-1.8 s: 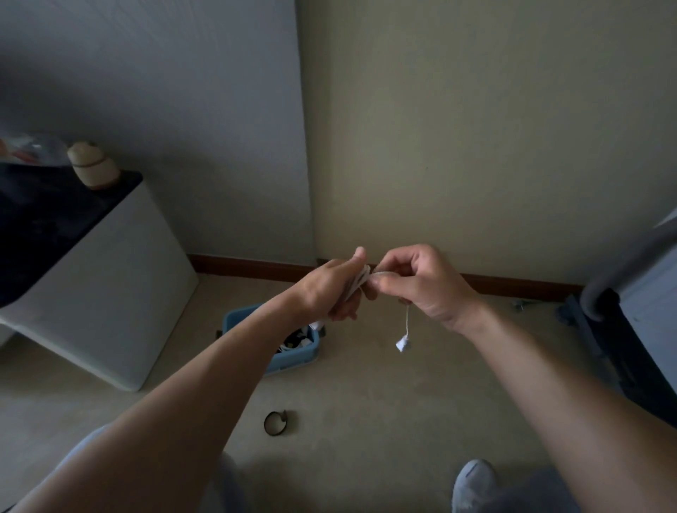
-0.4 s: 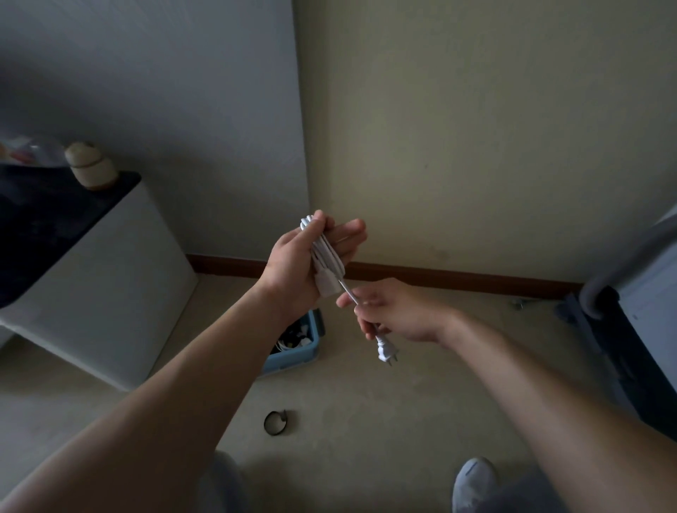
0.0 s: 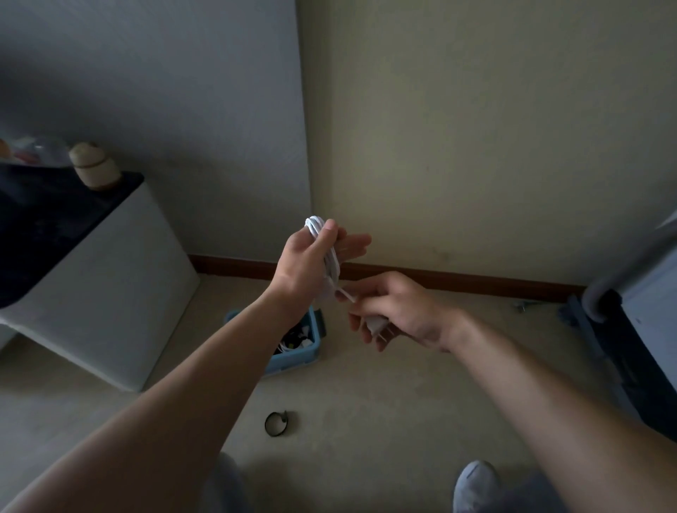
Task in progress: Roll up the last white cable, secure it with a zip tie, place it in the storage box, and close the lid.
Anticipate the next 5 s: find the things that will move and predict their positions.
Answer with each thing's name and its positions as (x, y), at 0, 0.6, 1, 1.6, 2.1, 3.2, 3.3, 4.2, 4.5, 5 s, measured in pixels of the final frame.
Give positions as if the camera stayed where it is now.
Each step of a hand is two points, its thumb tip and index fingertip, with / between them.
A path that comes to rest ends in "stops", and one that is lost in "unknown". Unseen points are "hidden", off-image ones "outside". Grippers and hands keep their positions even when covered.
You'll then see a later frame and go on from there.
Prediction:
white power cable with plug: (327, 257) (346, 268) (349, 275) (290, 302) (237, 363) (253, 358) (258, 344) (313, 275) (321, 273) (325, 263)
black cable tie strap: (276, 424) (276, 424) (276, 424) (276, 424) (276, 424) (285, 380) (288, 369) (360, 283) (377, 269) (385, 268)
left hand: (332, 222)/(344, 239) (349, 236)/(362, 271) (347, 237)/(379, 284) (306, 270)/(306, 293) (263, 362)/(259, 387) (275, 359)/(272, 375) (279, 344)/(278, 353) (331, 255)/(334, 283) (334, 246)/(336, 267) (338, 242)/(344, 260)
right hand: (347, 306)/(336, 306) (374, 258)/(348, 274) (361, 244)/(356, 271) (313, 288)/(312, 291) (299, 386)/(285, 388) (295, 387)/(294, 390) (303, 373)/(301, 377) (386, 256)/(385, 253) (406, 242)/(416, 230) (394, 227)/(393, 238)

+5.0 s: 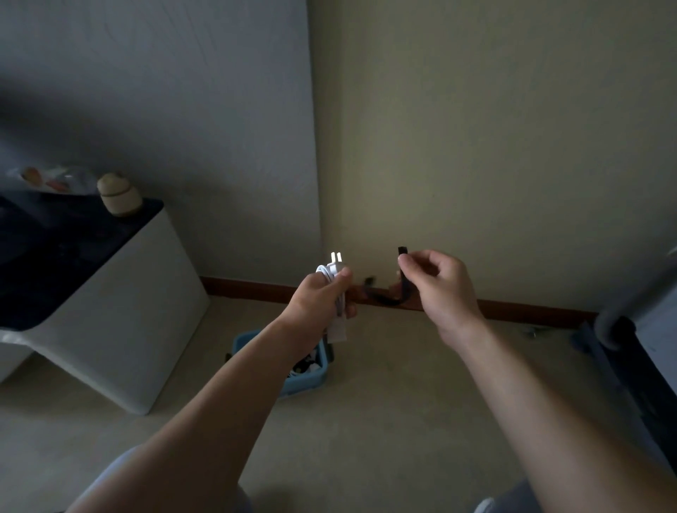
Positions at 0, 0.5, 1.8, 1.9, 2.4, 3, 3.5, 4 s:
white power cable with plug: (335, 291) (349, 300) (365, 313) stops
black cable tie strap: (394, 297) (410, 345) (393, 345) (394, 345) (397, 346) (406, 326) (408, 327) (406, 322)
left hand: (348, 270)/(354, 288) (357, 270)/(377, 288) (371, 285)/(396, 289) (368, 285)/(392, 287) (364, 309)/(402, 297) (377, 309)/(404, 296) (368, 311)/(388, 307) (370, 315)/(386, 312)
right hand: (402, 257)/(401, 267) (372, 298)/(374, 293) (380, 318)/(356, 295) (354, 321)/(351, 291) (366, 337)/(353, 297) (384, 321)/(368, 290) (384, 313)/(381, 292) (384, 312)/(376, 299)

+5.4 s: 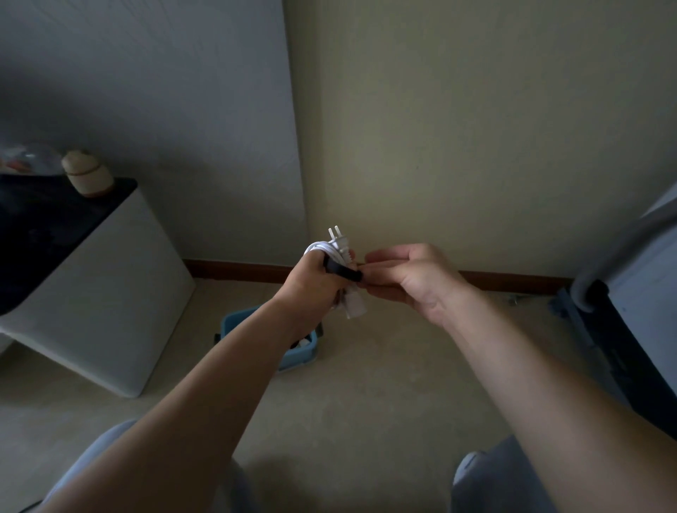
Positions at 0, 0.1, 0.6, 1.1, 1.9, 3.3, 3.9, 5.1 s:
white power cable with plug: (338, 267) (337, 268) (338, 263) (339, 272) (348, 267) (346, 251) (349, 251) (340, 251)
black cable tie strap: (343, 271) (339, 275) (334, 266) (334, 270) (329, 256) (350, 251) (355, 252) (348, 255)
left hand: (358, 282)/(355, 267) (358, 275)/(358, 264) (350, 270)/(361, 251) (350, 275)/(364, 257) (339, 281)/(346, 273) (336, 246)/(328, 240) (344, 243)/(333, 234) (339, 248)/(325, 239)
right hand: (359, 279)/(365, 261) (355, 280)/(363, 262) (350, 269)/(359, 257) (352, 278)/(353, 268) (349, 264)/(351, 248) (355, 254)/(357, 241) (353, 254)/(366, 244) (353, 254)/(350, 262)

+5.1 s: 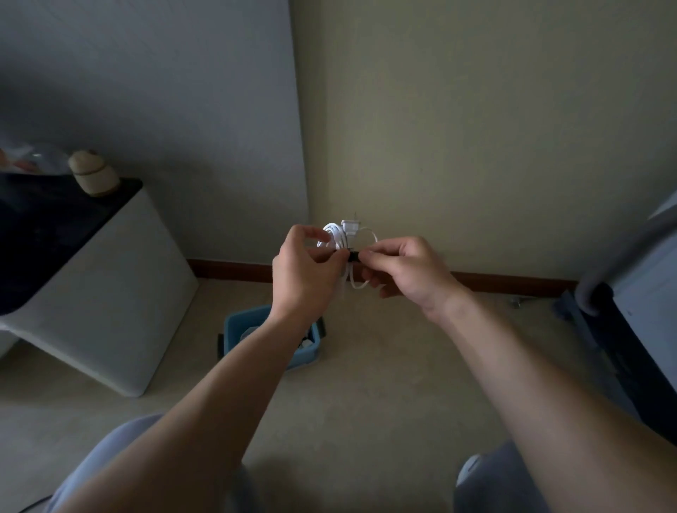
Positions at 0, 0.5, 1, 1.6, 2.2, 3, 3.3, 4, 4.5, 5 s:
white power cable with plug: (346, 252) (359, 259) (355, 267) (328, 266) (307, 277) (266, 309) (278, 323) (291, 333) (289, 333) (295, 337)
black cable tie strap: (353, 256) (356, 268) (359, 269) (338, 262) (317, 267) (276, 300) (288, 316) (300, 332) (299, 329) (305, 333)
left hand: (345, 249)/(330, 240) (359, 279)/(364, 263) (349, 269)/(363, 267) (332, 266)/(326, 263) (324, 267)/(278, 253) (256, 299)/(258, 311) (264, 315)/(267, 322) (280, 327)/(276, 329) (256, 325)/(252, 324) (233, 345)/(229, 349)
right hand: (358, 254)/(355, 263) (361, 264)/(373, 278) (365, 266)/(370, 268) (330, 265)/(346, 261) (314, 275)/(320, 265) (269, 300)/(280, 294) (285, 313)/(290, 312) (302, 334)/(298, 336) (307, 326)/(307, 323) (321, 342)/(319, 336)

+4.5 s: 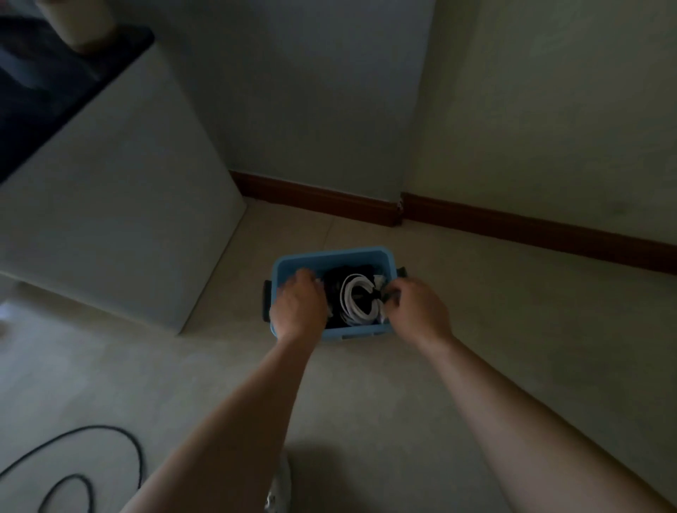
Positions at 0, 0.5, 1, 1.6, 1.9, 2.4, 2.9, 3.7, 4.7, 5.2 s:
white power cable with plug: (361, 298) (368, 303) (439, 321) (523, 353) (523, 353) (523, 353) (523, 353) (523, 353) hidden hidden
black cable tie strap: (376, 295) (382, 300) (454, 320) (538, 352) (538, 352) (538, 352) (538, 352) hidden hidden hidden
blue storage box: (333, 294) (342, 299) (414, 308) (500, 335) (499, 342) stops
translucent box lid with gray handle: hidden hidden (322, 307) (322, 307) (322, 307) (338, 309) (325, 298) (466, 284) (469, 326) (468, 325)
left hand: (316, 281)/(309, 277) (283, 302)/(277, 306) (343, 289)/(342, 298) (430, 320)/(431, 312) (393, 307)/(398, 311) (312, 312)/(288, 300) (298, 298)/(268, 293) (402, 277)/(401, 277) (440, 326)/(435, 332) (435, 325)/(416, 318)
right hand: (389, 294)/(387, 287) (406, 318)/(402, 308) (468, 350)/(469, 339) (566, 375)/(566, 370) (522, 320)/(543, 318) (362, 313)/(373, 296) (355, 308)/(390, 287) (601, 319)/(602, 326) (568, 363)/(565, 352) (566, 364)/(568, 361)

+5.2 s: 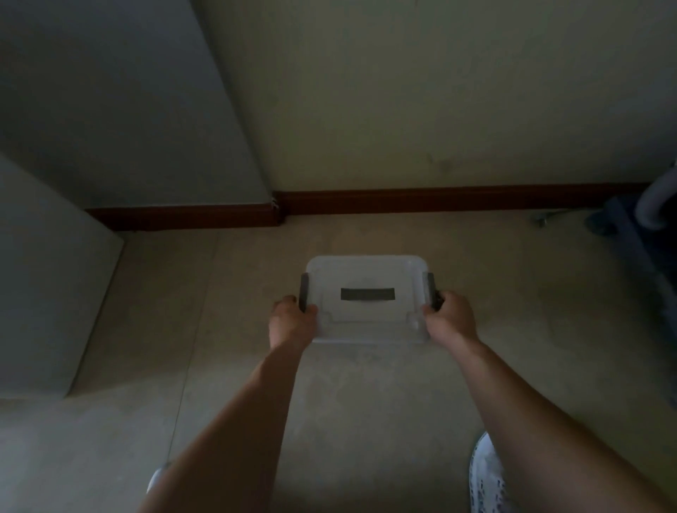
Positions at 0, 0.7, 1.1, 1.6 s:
blue storage box: (367, 311) (352, 311) (257, 288) (218, 258)
translucent box lid with gray handle: (367, 297) (352, 297) (257, 274) (210, 233)
left hand: (311, 307)/(298, 306) (290, 308)/(287, 305) (248, 300)/(237, 286) (213, 273)/(195, 250)
right hand: (425, 307)/(430, 305) (402, 308)/(414, 301) (299, 295)/(309, 289) (226, 253)/(250, 236)

